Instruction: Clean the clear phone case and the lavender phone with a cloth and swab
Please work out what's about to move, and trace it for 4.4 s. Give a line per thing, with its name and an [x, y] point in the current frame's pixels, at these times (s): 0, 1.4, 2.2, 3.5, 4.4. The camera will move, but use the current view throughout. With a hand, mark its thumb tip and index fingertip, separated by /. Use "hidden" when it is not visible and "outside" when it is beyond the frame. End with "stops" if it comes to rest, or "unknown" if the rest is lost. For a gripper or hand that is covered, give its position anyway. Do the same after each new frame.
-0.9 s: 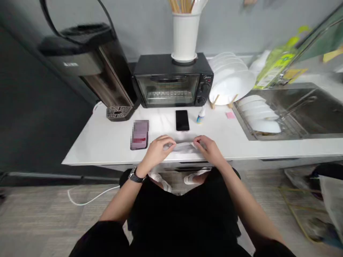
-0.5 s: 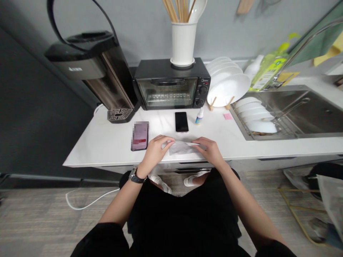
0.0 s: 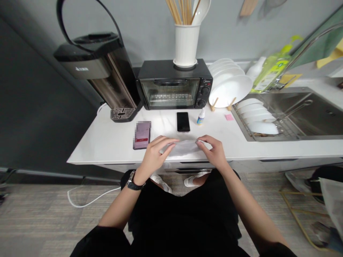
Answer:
small white spray bottle with blue label: [201, 117] [201, 117] [201, 117] [206, 156] [193, 138]
left hand: [175, 147]/[179, 144] [180, 152]/[182, 138] [177, 149]/[178, 134] [166, 136]/[168, 144] [173, 141]/[171, 146]
right hand: [197, 143]/[196, 145] [186, 145]/[184, 135] [199, 123]/[204, 117] [209, 145]/[200, 145] [191, 141]/[183, 135]

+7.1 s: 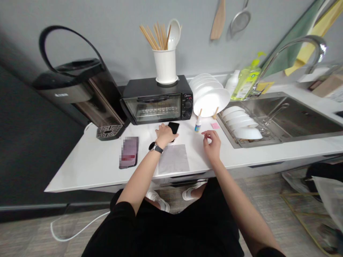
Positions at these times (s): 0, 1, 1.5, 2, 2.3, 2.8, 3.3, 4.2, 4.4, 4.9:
smartphone with black screen: [173, 130] [172, 133] [167, 127] [169, 128] [170, 128] [169, 127] [161, 122] [172, 134] [171, 134] [168, 134]
clear phone case: [173, 130] [172, 133] [167, 128] [169, 129] [170, 128] [170, 128] [176, 137] [180, 145] [181, 144] [158, 157]
left hand: [179, 134]/[169, 129] [170, 140]/[172, 126] [169, 135]/[162, 115] [171, 135]/[162, 115] [172, 135]/[162, 114] [173, 133]/[167, 118] [166, 128]/[157, 112] [173, 141]/[174, 128] [171, 135]/[171, 123] [157, 169]/[148, 153]
right hand: [206, 137]/[202, 134] [176, 121]/[176, 129] [174, 123]/[172, 123] [176, 121]/[173, 126] [177, 120]/[173, 125] [176, 122]/[173, 123] [193, 131]/[189, 132] [197, 136]/[192, 137] [198, 136]/[194, 136] [173, 153]/[173, 145]

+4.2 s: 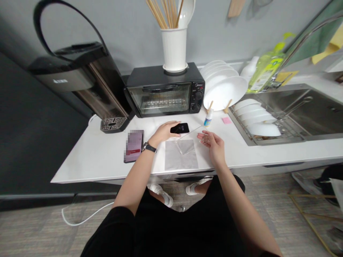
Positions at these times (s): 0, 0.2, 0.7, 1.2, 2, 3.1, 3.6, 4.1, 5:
gray cleaning cloth: [181, 155] [181, 155] [181, 155] [204, 146] [170, 152] [171, 153] [189, 146] [173, 151] [172, 151]
clear phone case: [190, 141] [190, 139] [166, 153] [184, 149] [183, 150] [183, 147] [179, 148] [184, 146] [183, 148]
left hand: [181, 136]/[181, 122] [180, 129]/[180, 116] [164, 165]/[154, 147] [182, 162]/[178, 140] [173, 159]/[171, 136] [174, 158]/[171, 135] [177, 160]/[172, 136] [173, 158]/[172, 136] [174, 158]/[173, 136]
right hand: [209, 131]/[202, 132] [211, 131]/[204, 131] [182, 149]/[182, 140] [203, 144]/[199, 142] [168, 159]/[167, 154] [164, 175]/[166, 158] [183, 155]/[189, 143] [164, 169]/[168, 157] [163, 168]/[165, 158]

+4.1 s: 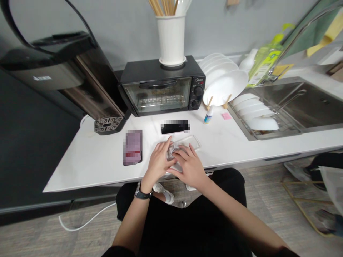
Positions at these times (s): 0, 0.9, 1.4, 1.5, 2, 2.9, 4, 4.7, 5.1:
gray cleaning cloth: [174, 151] [173, 151] [191, 141] [188, 140] [173, 151] [178, 148] [182, 151] [173, 150] [187, 147]
right hand: [167, 170]/[170, 157] [166, 169]/[167, 159] [185, 153]/[191, 142] [180, 153]/[187, 140] [168, 172]/[169, 159] [179, 166]/[179, 149] [181, 168]/[185, 152] [163, 172]/[168, 159] [187, 160]/[193, 145]

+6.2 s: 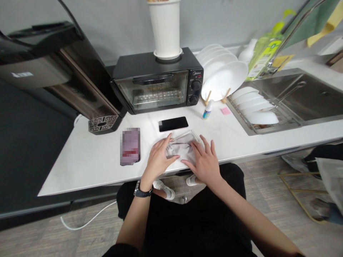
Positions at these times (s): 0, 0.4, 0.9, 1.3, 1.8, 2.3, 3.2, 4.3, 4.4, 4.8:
gray cleaning cloth: [181, 149] [179, 142] [176, 152] [182, 145] [170, 152] [182, 147] [181, 149] [171, 150] [171, 150] [184, 142]
right hand: [183, 159]/[189, 142] [174, 151]/[183, 136] [175, 170]/[179, 151] [181, 154]/[190, 139] [160, 172]/[166, 152] [183, 159]/[191, 142] [180, 162]/[185, 146] [163, 169]/[167, 149] [165, 171]/[168, 152] [183, 156]/[190, 139]

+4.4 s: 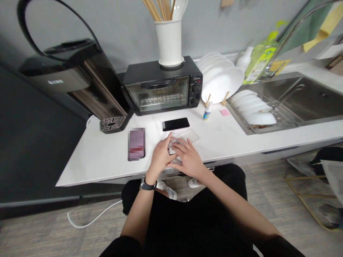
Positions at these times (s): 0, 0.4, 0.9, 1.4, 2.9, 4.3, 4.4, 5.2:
gray cleaning cloth: [173, 147] [185, 140] [173, 146] [188, 140] [179, 145] [172, 145] [175, 147] [172, 147]
right hand: [167, 165]/[170, 149] [184, 152]/[190, 137] [163, 167]/[169, 150] [184, 150]/[191, 135] [174, 168]/[176, 150] [161, 165]/[166, 148] [165, 170]/[169, 152] [162, 164]/[167, 147]

